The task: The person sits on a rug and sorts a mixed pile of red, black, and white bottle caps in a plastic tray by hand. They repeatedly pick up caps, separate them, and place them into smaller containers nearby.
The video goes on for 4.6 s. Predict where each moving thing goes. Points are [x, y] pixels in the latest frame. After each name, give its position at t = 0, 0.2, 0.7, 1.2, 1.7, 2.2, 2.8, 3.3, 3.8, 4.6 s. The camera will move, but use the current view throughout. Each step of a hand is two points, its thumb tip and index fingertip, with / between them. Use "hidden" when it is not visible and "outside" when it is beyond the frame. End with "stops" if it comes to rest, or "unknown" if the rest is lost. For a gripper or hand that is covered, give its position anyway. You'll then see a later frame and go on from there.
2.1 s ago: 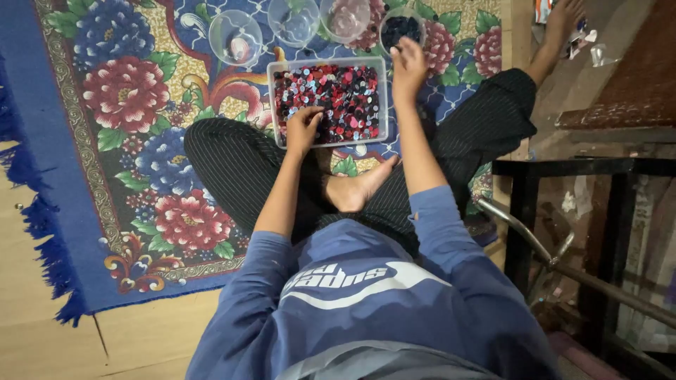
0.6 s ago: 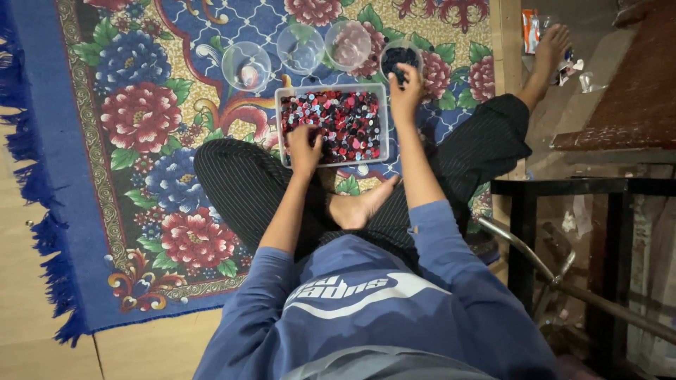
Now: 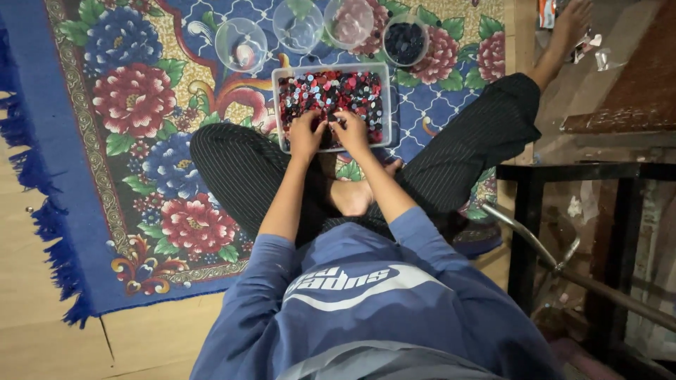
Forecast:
small bunch of black buttons: hidden hidden [337, 114] [341, 113] [339, 111] [339, 116] [332, 122] [334, 120] [351, 106] [332, 118]
right hand: [331, 121]/[334, 114] [333, 120]/[335, 114] [336, 117]/[336, 111] [340, 114]/[334, 110] [340, 117]/[337, 108] [339, 118]/[339, 113] [332, 123]/[331, 117] [333, 122]/[333, 116] [351, 106]/[351, 103] [330, 120]/[330, 114]

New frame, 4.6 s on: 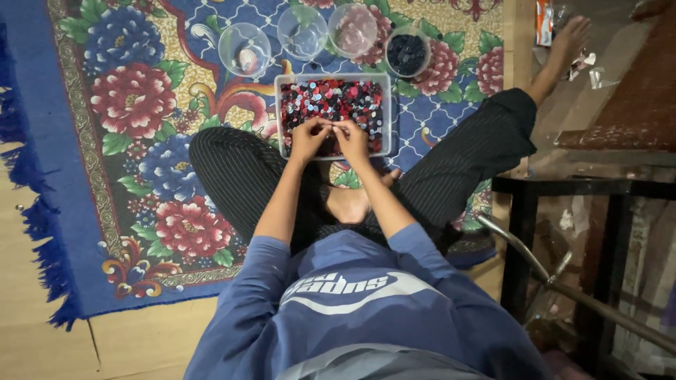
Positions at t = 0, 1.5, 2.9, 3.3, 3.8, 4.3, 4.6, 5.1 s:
small bunch of black buttons: [334, 126] [407, 60] hidden hidden hidden hidden hidden hidden
left hand: [333, 127]/[333, 121] [330, 127]/[330, 122] [328, 124]/[327, 121] [332, 125]/[326, 118] [332, 123]/[330, 120] [324, 119]/[320, 116] [334, 123]/[327, 116] [338, 127]/[332, 114]
right hand: [332, 127]/[332, 122] [401, 62]/[417, 48] [345, 118]/[346, 114] [347, 118]/[347, 114] stops

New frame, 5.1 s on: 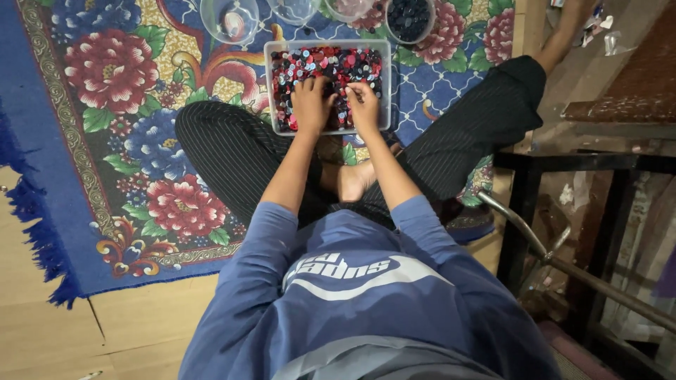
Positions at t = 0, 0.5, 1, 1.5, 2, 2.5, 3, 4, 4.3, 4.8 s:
small bunch of black buttons: [348, 88] [339, 92] [336, 93] [422, 16] hidden hidden hidden hidden hidden hidden
black button: hidden hidden hidden hidden hidden [332, 105] [332, 105] [401, 42] hidden hidden
left hand: [334, 97]/[328, 82] [337, 99]/[332, 97] [333, 95]/[335, 91] [320, 92]/[320, 84] [330, 93]/[328, 86] [333, 100]/[333, 98] [319, 88]/[320, 86] [307, 81]/[309, 78] [307, 79]/[307, 77] [305, 82]/[302, 79]
right hand: [348, 88]/[349, 83] [339, 92]/[340, 87] [338, 93]/[337, 88] [421, 22]/[433, 8] [335, 95]/[336, 86] [331, 108]/[332, 101] [332, 107]/[334, 101] [388, 41]/[392, 36] [386, 40]/[392, 29] [331, 94]/[337, 82]

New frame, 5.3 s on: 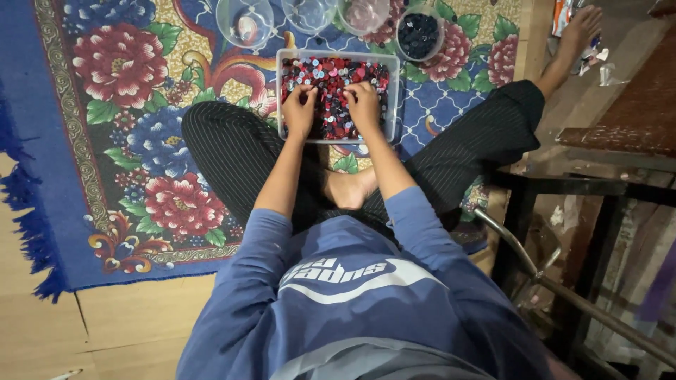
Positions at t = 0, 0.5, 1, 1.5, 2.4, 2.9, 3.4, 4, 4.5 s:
left hand: [315, 89]/[312, 87] [327, 93]/[322, 90] [329, 97]/[328, 93] [332, 114]/[332, 104] [327, 105]/[326, 97] [343, 111]/[315, 81] [346, 122]/[319, 85] stops
right hand: [344, 92]/[344, 89] [363, 85]/[362, 83] [349, 92]/[355, 81] [331, 108]/[333, 104] [364, 112]/[365, 104] stops

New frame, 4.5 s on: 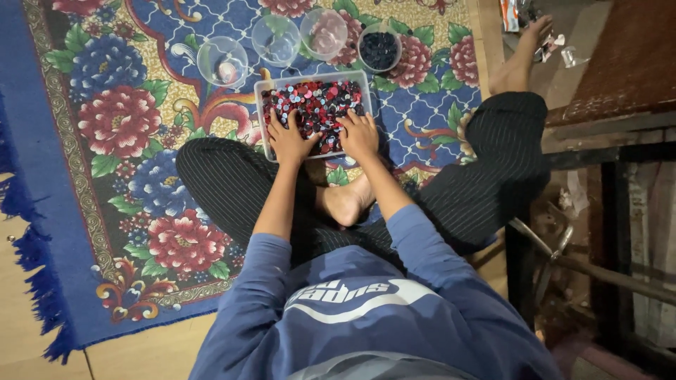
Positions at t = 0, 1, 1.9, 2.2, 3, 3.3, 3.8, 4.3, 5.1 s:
black button: hidden hidden hidden hidden hidden hidden [320, 123] [315, 131] [355, 93]
left hand: [321, 137]/[294, 112] [314, 134]/[299, 115] [310, 132]/[300, 119] [310, 132]/[302, 120] [313, 138]/[308, 126] [312, 139]/[306, 127] [310, 138]/[303, 127] [314, 137]/[312, 129] [315, 139]/[312, 136]
right hand: [341, 128]/[336, 118] [336, 132]/[340, 116] [340, 127]/[339, 119] [342, 126]/[340, 115] [323, 116]/[322, 110] [320, 117]/[325, 112] [317, 124]/[326, 121] [312, 133]/[320, 127] [352, 90]/[352, 88]

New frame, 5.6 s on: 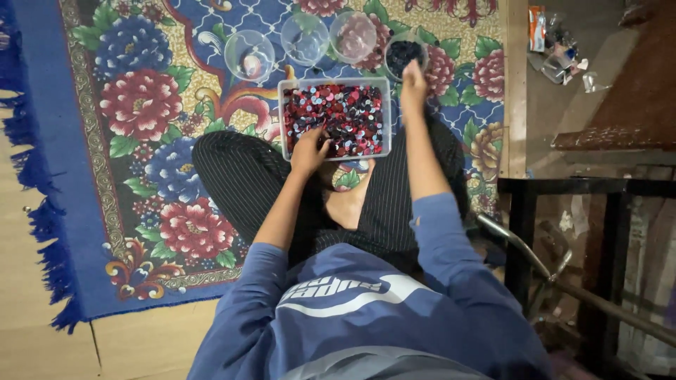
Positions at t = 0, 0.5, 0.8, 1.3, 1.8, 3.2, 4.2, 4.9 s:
black button: hidden hidden hidden [343, 122] [338, 125] [412, 67] hidden hidden
left hand: [328, 142]/[326, 136] [323, 135]/[319, 134] [317, 136]/[314, 132] [336, 128]/[336, 119] [335, 128]/[335, 122] [331, 127]/[330, 125] [331, 127]/[332, 121] [341, 148]/[315, 125]
right hand: [405, 66]/[414, 58] [341, 134]/[341, 120] [345, 130]/[343, 117] [343, 127]/[343, 122] [339, 128]/[339, 123] [405, 69]/[419, 57] [339, 130]/[338, 124] [346, 153]/[361, 135]

